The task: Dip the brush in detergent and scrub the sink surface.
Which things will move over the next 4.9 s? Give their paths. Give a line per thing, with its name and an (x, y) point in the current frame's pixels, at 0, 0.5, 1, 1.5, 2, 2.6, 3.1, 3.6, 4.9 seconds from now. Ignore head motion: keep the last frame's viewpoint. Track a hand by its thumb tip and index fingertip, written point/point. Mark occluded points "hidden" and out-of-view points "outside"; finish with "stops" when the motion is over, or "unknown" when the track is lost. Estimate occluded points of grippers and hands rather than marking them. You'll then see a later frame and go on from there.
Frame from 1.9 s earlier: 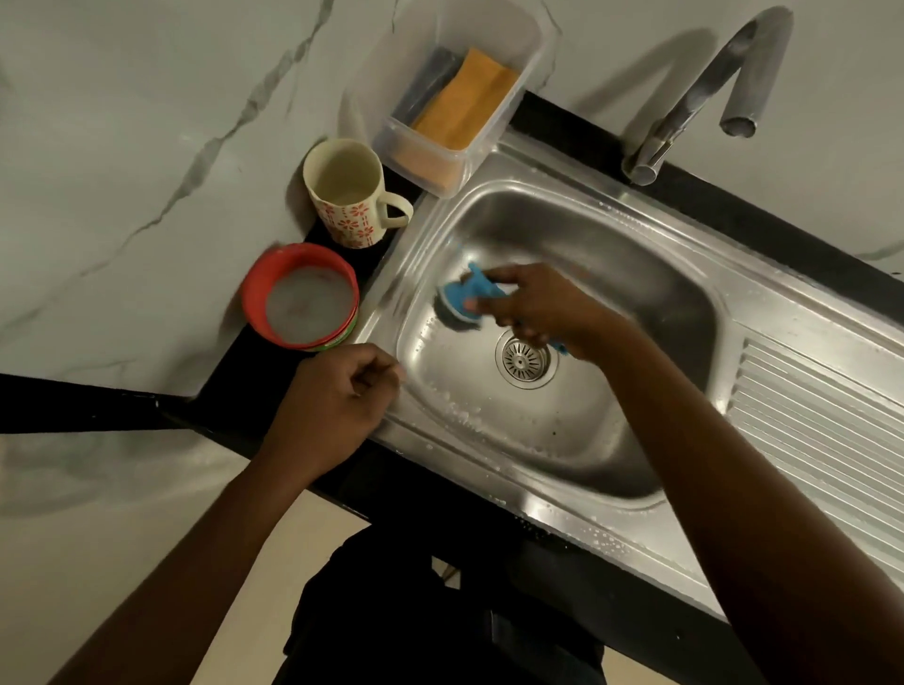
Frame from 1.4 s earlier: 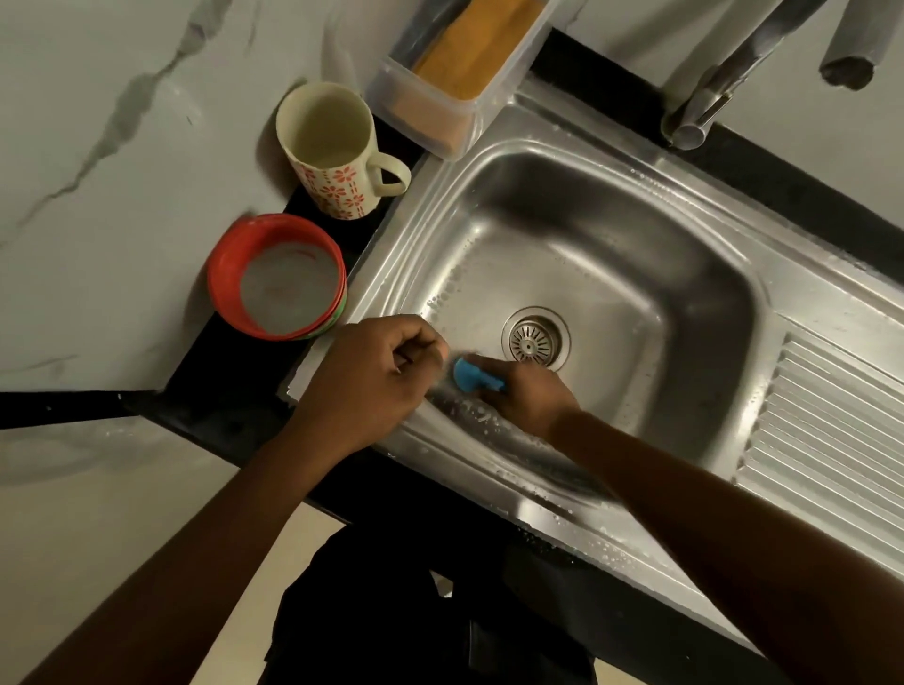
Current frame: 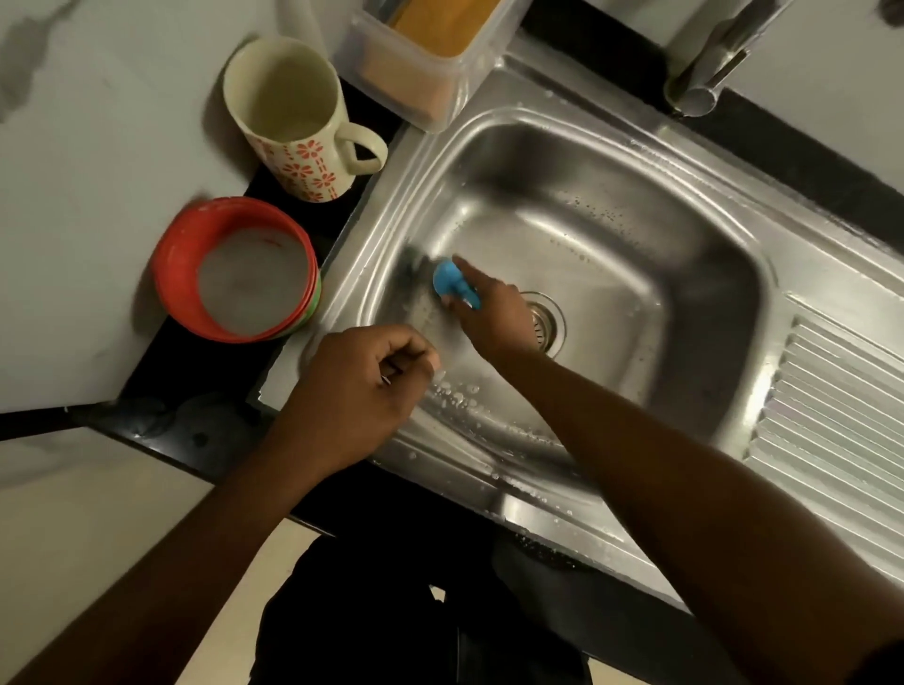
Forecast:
blue dish brush: (465, 291) (516, 271) (583, 260) (609, 346) (603, 318) (579, 406) (601, 394) (615, 385) (510, 419)
left hand: (431, 358)/(437, 368) (461, 353)/(465, 366) (476, 353)/(476, 365) (494, 350)/(492, 362) (499, 347)/(497, 358) (500, 345)/(501, 357) (486, 335)/(486, 350) (494, 346)/(493, 360) (454, 399)/(457, 414)
right hand: (448, 298)/(457, 255) (508, 265)/(529, 236) (567, 248)/(575, 256) (589, 346)/(603, 328) (583, 325)/(599, 304) (565, 421)/(567, 387) (584, 406)/(600, 391) (598, 393)/(613, 386) (491, 408)/(502, 413)

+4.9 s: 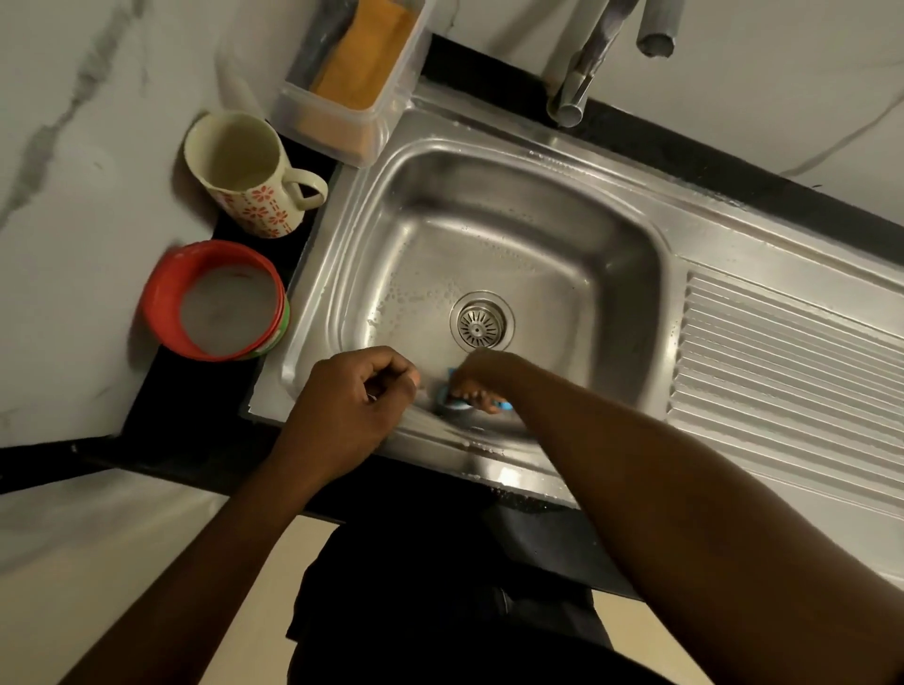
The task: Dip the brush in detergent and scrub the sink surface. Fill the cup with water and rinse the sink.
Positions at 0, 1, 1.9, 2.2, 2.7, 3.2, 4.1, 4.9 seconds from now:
blue dish brush: (476, 401) (518, 436) (129, 477) (131, 485) (191, 440) stops
left hand: (414, 375)/(419, 387) (364, 483)/(374, 491) (109, 486)/(120, 482) (161, 461)/(171, 466) (379, 382)/(389, 394) (468, 356)/(471, 367) (371, 286)/(376, 293) (246, 234)/(255, 233)
right hand: (458, 394)/(467, 395) (487, 399)/(470, 346) (198, 460)/(182, 423) (211, 464)/(212, 436) (474, 337)/(467, 339) (479, 359)/(473, 343) (443, 252)/(440, 225) (260, 156)/(295, 201)

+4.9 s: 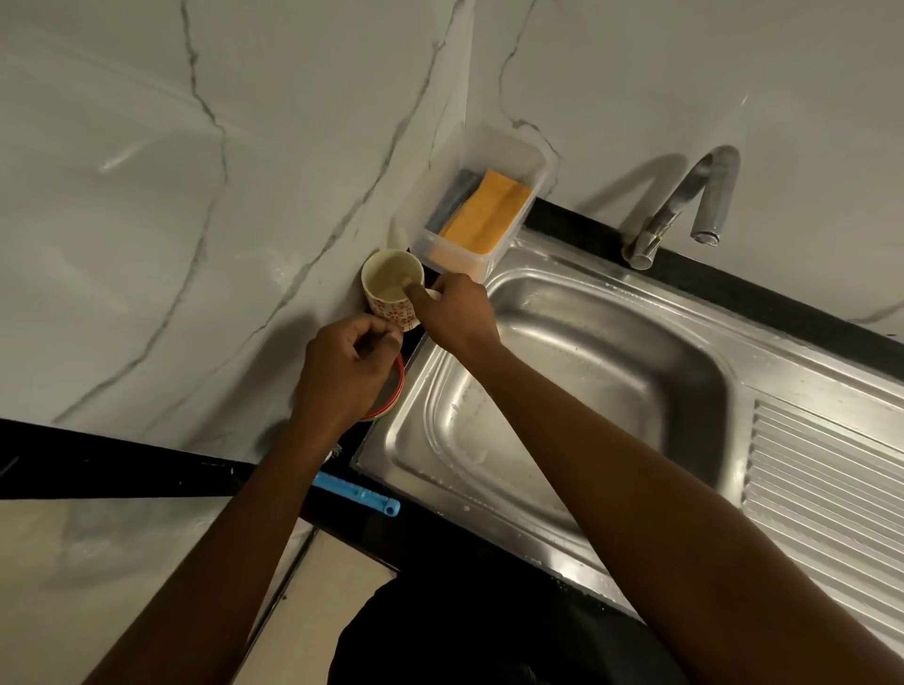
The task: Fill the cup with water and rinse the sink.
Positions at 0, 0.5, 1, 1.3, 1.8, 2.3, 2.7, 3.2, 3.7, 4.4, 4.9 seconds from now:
cream mug with red flowers: (394, 288) (516, 328) (641, 333) (643, 328) (639, 316) (661, 305) (662, 292) (659, 290) (655, 296) stops
chrome tap lever: (644, 251) (644, 251) (647, 253) (643, 256) (624, 254) stops
left hand: (396, 333)/(401, 333) (481, 320)/(482, 323) (626, 267)/(651, 237) (606, 271)/(661, 237) (587, 266)/(594, 246) (639, 287)/(639, 289) (647, 285)/(652, 288) (642, 288)/(649, 287) (635, 289)/(641, 288) (626, 302)/(637, 298) (617, 305)/(624, 299)
right hand: (410, 281)/(425, 311) (543, 331)/(544, 367) (669, 341)/(646, 373) (670, 338)/(647, 370) (665, 325)/(643, 358) (691, 310)/(662, 343) (697, 297)/(669, 324) (694, 293)/(669, 323) (690, 297)/(664, 324) stops

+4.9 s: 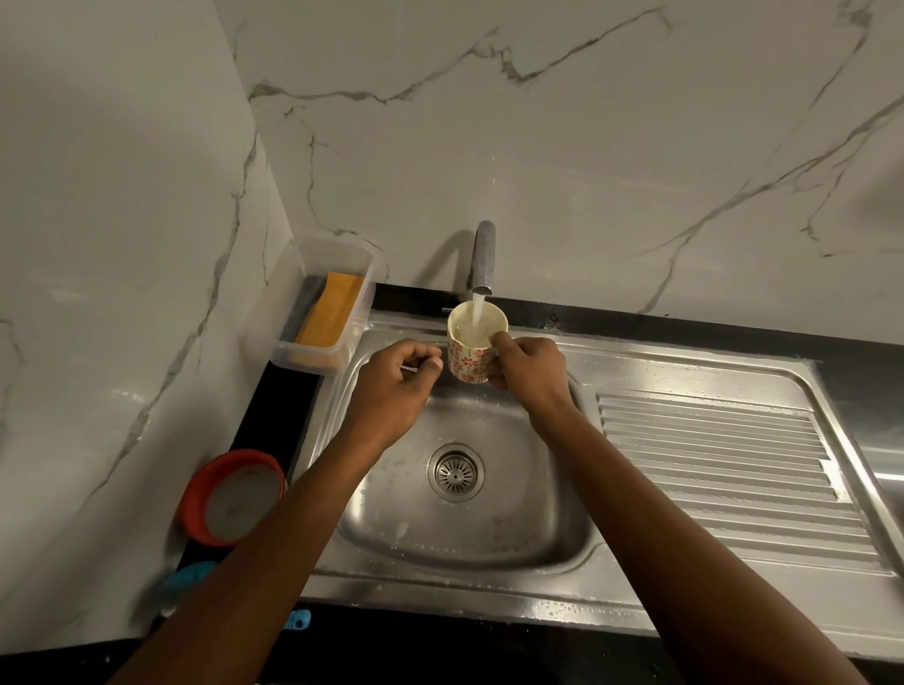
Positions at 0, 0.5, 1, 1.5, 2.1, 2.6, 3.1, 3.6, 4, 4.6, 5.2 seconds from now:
cream mug with red flowers: (476, 340) (476, 365) (397, 486) (353, 512) (379, 520) (462, 540) (498, 556) (463, 568) (527, 559) (555, 555) (600, 564)
left hand: (436, 358)/(441, 352) (430, 438)/(432, 424) (364, 563)/(311, 529) (365, 574)/(316, 535) (380, 616)/(355, 551) (444, 633)/(388, 568) (487, 658)/(460, 578) (475, 629)/(425, 562) (506, 647)/(472, 572) (513, 636)/(464, 573) (609, 660)/(568, 578)
right hand: (497, 336)/(489, 362) (494, 366)/(489, 392) (414, 473)/(435, 501) (364, 491)/(397, 508) (386, 503)/(421, 515) (467, 525)/(496, 539) (504, 539)/(530, 548) (467, 553)/(479, 535) (529, 544)/(534, 521) (558, 540)/(566, 523) (607, 549)/(605, 524)

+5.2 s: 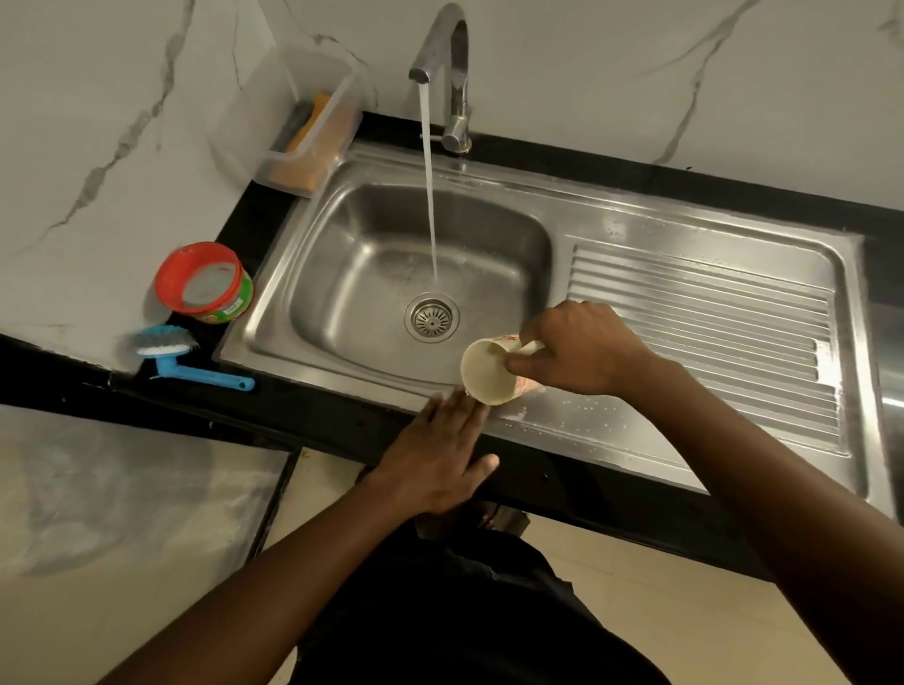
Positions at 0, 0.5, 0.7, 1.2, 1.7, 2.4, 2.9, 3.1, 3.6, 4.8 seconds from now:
cream mug with red flowers: (499, 370) (559, 395) (550, 405) (612, 402) (605, 406) (699, 446) (791, 456) (782, 459) outside outside
left hand: (497, 455)/(485, 394) (521, 476)/(506, 406) (543, 476)/(529, 414) (484, 435)/(456, 381) (558, 460)/(561, 408) (646, 504)/(663, 456) (651, 494)/(645, 425) (710, 525)/(708, 456) (716, 500)/(706, 433) (738, 505)/(736, 440)
right hand: (501, 352)/(518, 342) (562, 380)/(578, 374) (553, 390)/(577, 386) (623, 383)/(660, 422) (618, 396)/(656, 432) (711, 434)/(759, 480) (804, 446)/(844, 493) (797, 451)/(832, 490) outside outside

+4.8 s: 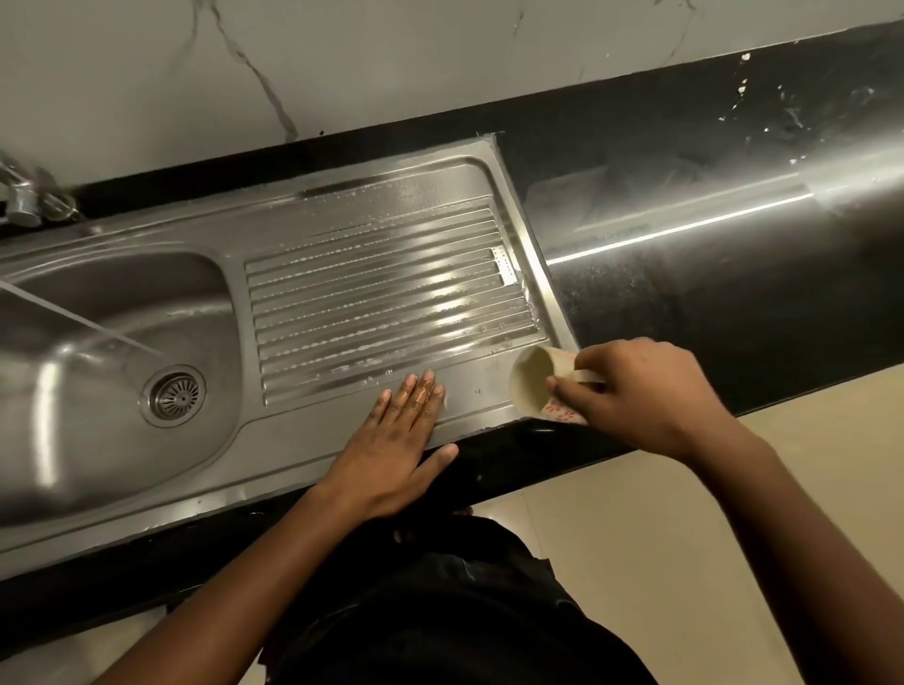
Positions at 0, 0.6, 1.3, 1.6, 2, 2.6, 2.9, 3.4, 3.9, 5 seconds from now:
cream mug with red flowers: (549, 384) (401, 413) (570, 350) (553, 339) (547, 311) (540, 303) (505, 277) (500, 293) (262, 301) outside
left hand: (453, 445)/(438, 383) (410, 466)/(410, 409) (563, 397)/(561, 361) (544, 371)/(542, 331) (529, 334)/(513, 292) (512, 314)/(487, 268) (496, 310)/(473, 256) (411, 342)/(385, 305) (241, 347)/(251, 337) outside
right hand: (549, 375)/(572, 379) (397, 407)/(445, 416) (571, 317)/(574, 339) (561, 311)/(563, 335) (552, 279)/(564, 309) (541, 269)/(556, 295) (495, 246)/(517, 268) (506, 278)/(517, 299) (282, 293)/(297, 325) outside

